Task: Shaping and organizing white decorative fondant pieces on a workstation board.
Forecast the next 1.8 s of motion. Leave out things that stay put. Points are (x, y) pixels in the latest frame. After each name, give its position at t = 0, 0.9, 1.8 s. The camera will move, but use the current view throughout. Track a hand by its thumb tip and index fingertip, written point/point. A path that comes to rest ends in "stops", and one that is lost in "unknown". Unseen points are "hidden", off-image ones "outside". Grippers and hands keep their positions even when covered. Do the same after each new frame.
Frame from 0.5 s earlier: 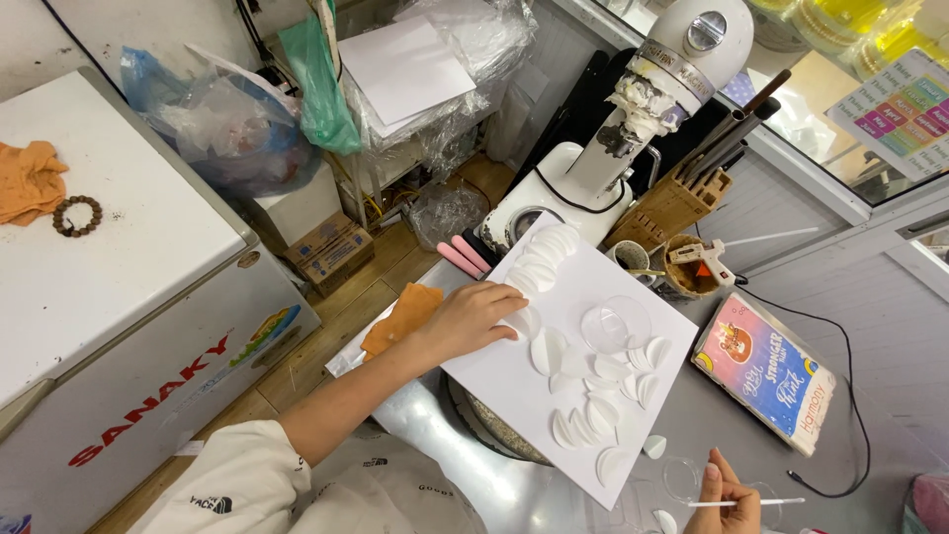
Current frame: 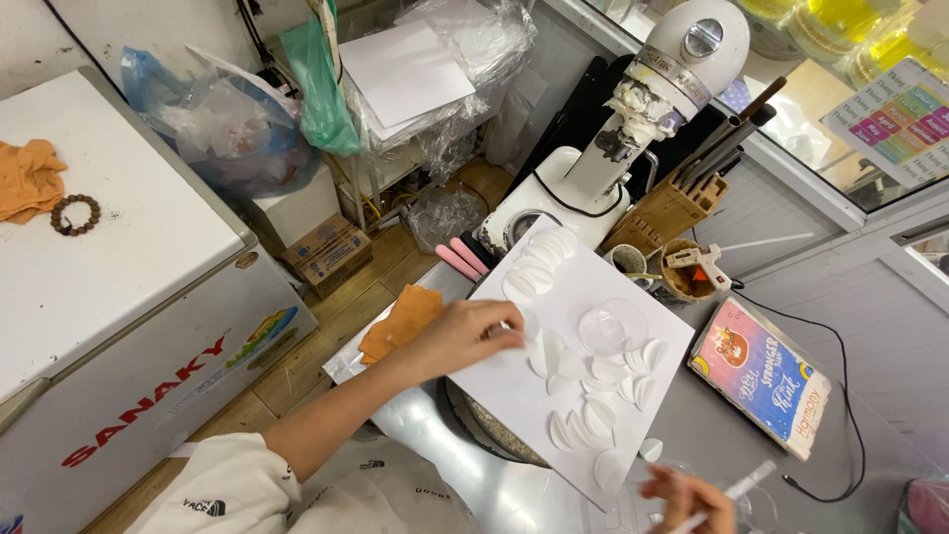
white fondant disc: (520, 326) (575, 437) (578, 443)
thin white brush: (725, 497) (623, 499) (640, 466)
left hand: (523, 344)/(515, 333) (551, 420)/(585, 407) (556, 459)/(572, 433)
right hand: (681, 475)/(685, 479) (590, 451)/(594, 436) (597, 447)/(612, 435)

